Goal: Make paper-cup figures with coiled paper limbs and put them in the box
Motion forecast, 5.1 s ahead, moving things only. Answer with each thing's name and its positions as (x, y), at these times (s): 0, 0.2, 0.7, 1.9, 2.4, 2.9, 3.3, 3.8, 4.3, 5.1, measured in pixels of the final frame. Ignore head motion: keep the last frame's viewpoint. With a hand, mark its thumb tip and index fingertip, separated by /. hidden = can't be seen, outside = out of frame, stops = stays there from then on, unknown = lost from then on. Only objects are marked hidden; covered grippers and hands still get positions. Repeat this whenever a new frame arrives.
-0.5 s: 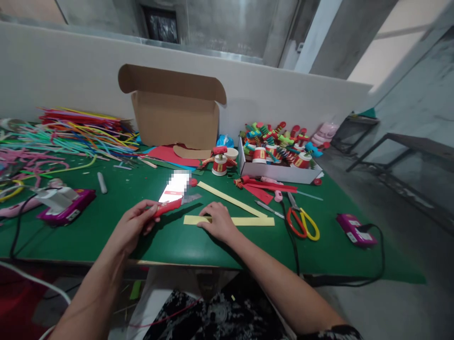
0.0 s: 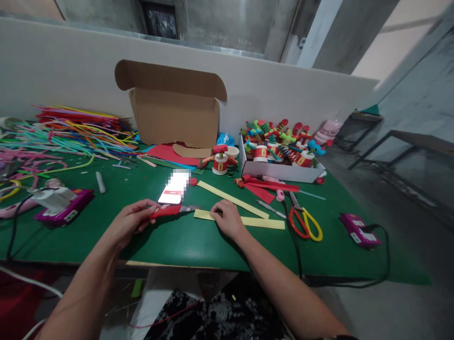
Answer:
red utility knife: (170, 211) (171, 210) (171, 216) (179, 219) (181, 219) (186, 219) (190, 220) stops
yellow paper strip: (241, 221) (241, 221) (242, 221) (242, 221) (243, 222) (241, 220) (241, 221) (240, 221) (231, 222) (228, 223)
left hand: (161, 206)/(159, 209) (159, 204)/(158, 207) (164, 212)/(162, 215) (176, 218)/(184, 215) (178, 219)/(186, 216) (182, 220)/(190, 215) (185, 221)/(193, 218) (189, 222)/(197, 218) stops
right hand: (212, 213)/(211, 215) (211, 213)/(211, 216) (212, 214)/(208, 211) (208, 215)/(199, 213) (214, 214)/(202, 212) (221, 216)/(208, 213) (223, 216)/(209, 213) (223, 217)/(208, 213) (215, 216)/(203, 209) (231, 220)/(215, 215)

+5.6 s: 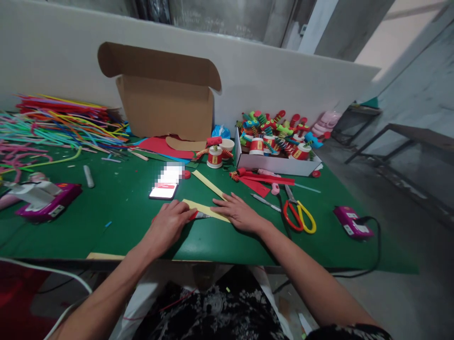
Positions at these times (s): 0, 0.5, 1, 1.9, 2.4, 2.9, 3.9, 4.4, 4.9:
red utility knife: (193, 215) (196, 218) (199, 219) (198, 218) (204, 220) (213, 221) (220, 225) (230, 226) (235, 230)
left hand: (187, 217)/(196, 214) (192, 218)/(201, 217) (193, 220)/(202, 217) (191, 219)/(200, 216) (200, 220)/(207, 218) (207, 222)/(216, 218) (213, 227)/(221, 222) (220, 228)/(229, 222) (228, 231)/(234, 226)
right hand: (225, 213)/(208, 209) (225, 213)/(209, 209) (220, 210)/(206, 206) (234, 216)/(226, 216) (235, 216)/(227, 215) (235, 216)/(227, 216) (248, 220)/(239, 220) stops

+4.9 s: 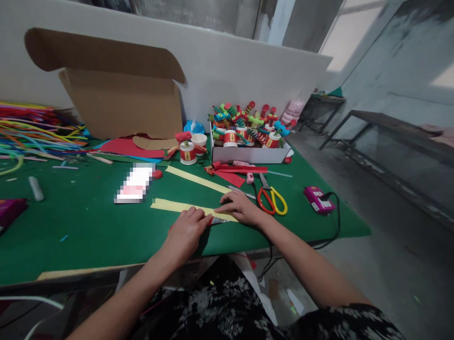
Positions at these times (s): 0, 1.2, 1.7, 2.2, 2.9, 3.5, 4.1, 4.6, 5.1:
red utility knife: (211, 221) (222, 233) (128, 229) (142, 225) (163, 183) (155, 192) stops
yellow paper strip: (202, 210) (202, 211) (201, 207) (200, 201) (199, 201) (194, 201) (195, 203) (193, 229) (193, 222)
left hand: (204, 223)/(211, 218) (217, 233)/(224, 232) (119, 227)/(129, 230) (135, 224)/(141, 228) (166, 188)/(169, 192) (177, 205)/(178, 213) unknown
right hand: (224, 209)/(214, 212) (222, 210)/(214, 212) (206, 214)/(204, 204) (204, 207)/(206, 202) (199, 205)/(204, 202) (197, 208)/(200, 201) (197, 206)/(200, 200) (197, 227)/(194, 225) (195, 225)/(195, 222)

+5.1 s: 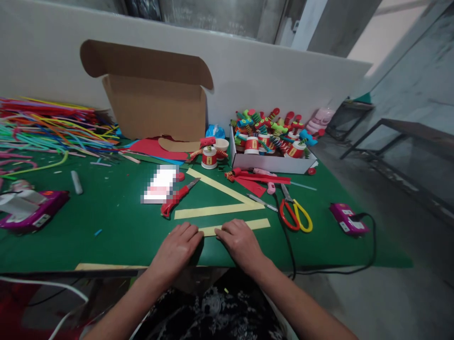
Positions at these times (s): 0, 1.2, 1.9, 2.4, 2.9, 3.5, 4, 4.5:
yellow paper strip: (213, 230) (215, 227) (223, 227) stops
left hand: (197, 236)/(202, 235) (197, 225)/(193, 231) (204, 234)/(217, 227) (205, 235)/(214, 231) (212, 239)/(227, 226) stops
right hand: (215, 234)/(215, 230) (225, 223)/(232, 227) (238, 222)/(239, 226) (252, 218)/(255, 224) (256, 220)/(259, 224) (264, 214)/(260, 210) (228, 253)/(228, 224) (238, 248)/(242, 221)

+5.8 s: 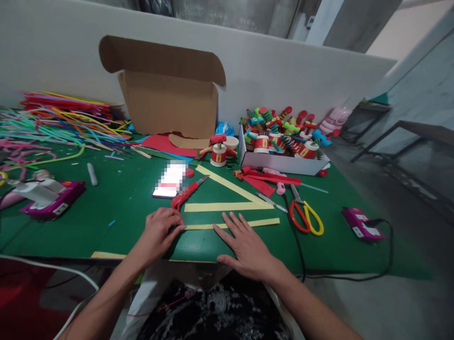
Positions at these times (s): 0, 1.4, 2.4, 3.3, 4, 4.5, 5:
yellow paper strip: (217, 226) (218, 226) (220, 225) (222, 227) (222, 226) (226, 227) (228, 226)
left hand: (182, 222)/(183, 228) (197, 256)/(195, 224) (195, 251)/(193, 222) (208, 232)/(213, 220) (207, 233)/(214, 219) (207, 227)/(208, 231) unknown

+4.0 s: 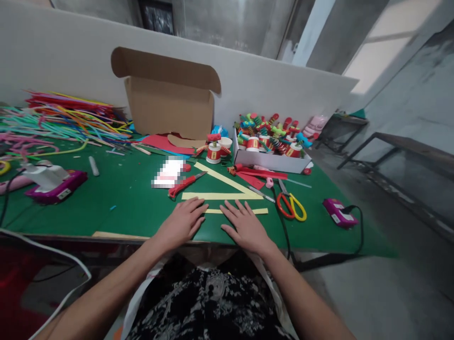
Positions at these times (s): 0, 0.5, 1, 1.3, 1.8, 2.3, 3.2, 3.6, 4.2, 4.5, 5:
yellow paper strip: (216, 212) (219, 213) (221, 211) (221, 211) (221, 212) (256, 171) (227, 178) stops
yellow paper strip: (221, 196) (221, 196) (219, 196) (222, 194) (223, 198) (219, 201) (216, 207) stops
left hand: (202, 217)/(208, 207) (201, 214)/(203, 218) unknown
right hand: (220, 227)/(218, 207) (221, 220)/(218, 207) (229, 195)/(229, 201) (233, 189)/(232, 193) (221, 213)/(223, 216) (256, 172)/(254, 176) (217, 207)/(216, 208) (220, 207)/(219, 211) (225, 205)/(230, 209) stops

